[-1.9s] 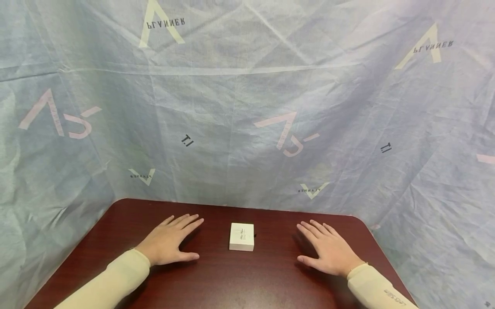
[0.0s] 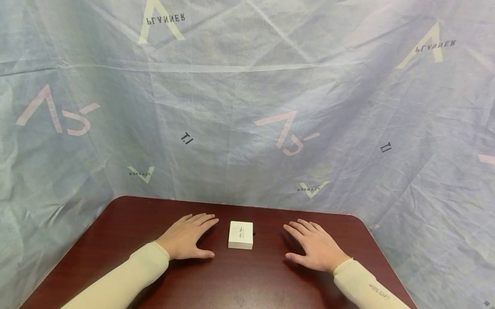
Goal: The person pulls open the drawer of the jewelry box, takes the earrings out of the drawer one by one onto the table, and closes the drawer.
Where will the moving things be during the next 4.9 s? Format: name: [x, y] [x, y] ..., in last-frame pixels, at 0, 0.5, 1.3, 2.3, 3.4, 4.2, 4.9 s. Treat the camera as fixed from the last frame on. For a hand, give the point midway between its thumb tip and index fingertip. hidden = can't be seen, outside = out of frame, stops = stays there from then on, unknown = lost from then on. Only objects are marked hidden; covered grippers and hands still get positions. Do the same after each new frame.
left hand: [216, 237] [223, 236] [232, 236] stops
right hand: [286, 240] [283, 241] [277, 239] [265, 237] [255, 236] stops

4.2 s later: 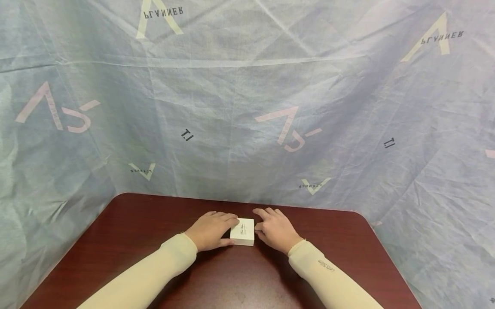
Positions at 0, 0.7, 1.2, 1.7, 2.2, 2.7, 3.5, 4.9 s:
right hand: [258, 231] [259, 233] [260, 233] [261, 233] [263, 234] [263, 234] [264, 234] [268, 235]

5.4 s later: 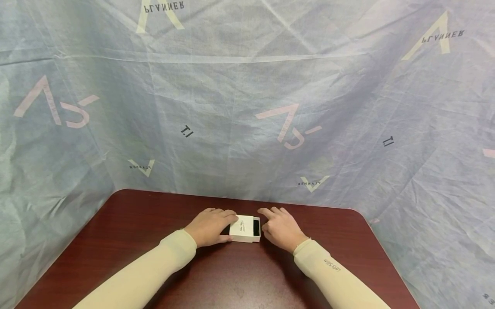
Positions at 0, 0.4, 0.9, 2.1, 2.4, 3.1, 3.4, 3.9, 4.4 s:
right hand: [268, 231] [271, 231] [273, 231] [277, 232] [277, 232] [278, 232] [278, 232] [277, 231] [277, 227]

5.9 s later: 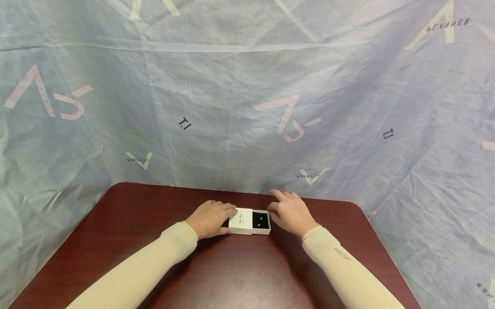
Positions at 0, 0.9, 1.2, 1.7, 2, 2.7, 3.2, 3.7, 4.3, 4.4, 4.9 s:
right hand: [270, 212] [266, 216] [265, 217] [263, 219] stops

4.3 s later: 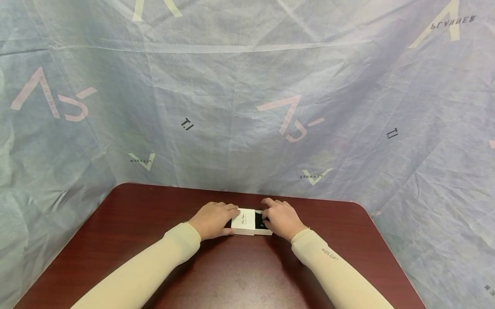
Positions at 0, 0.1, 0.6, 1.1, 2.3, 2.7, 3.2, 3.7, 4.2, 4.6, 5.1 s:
right hand: [264, 222] [264, 222] [265, 221] [265, 220] [265, 219] [265, 218] [265, 218] [266, 218] [269, 217] [270, 216] [275, 216]

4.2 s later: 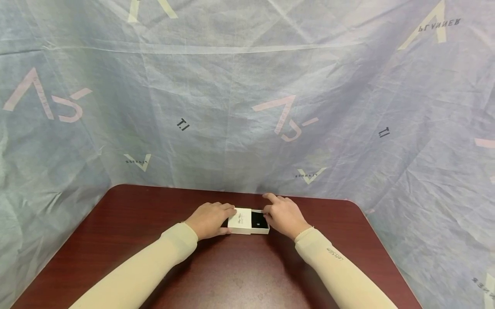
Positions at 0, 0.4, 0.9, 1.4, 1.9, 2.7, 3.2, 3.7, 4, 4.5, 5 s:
small silver stud earring: [264, 214] [265, 213] [268, 213] [271, 213] [274, 214] [279, 217] [281, 218] stops
right hand: [265, 216] [266, 215] [271, 215] [272, 214] [276, 215] [280, 219] [283, 221] stops

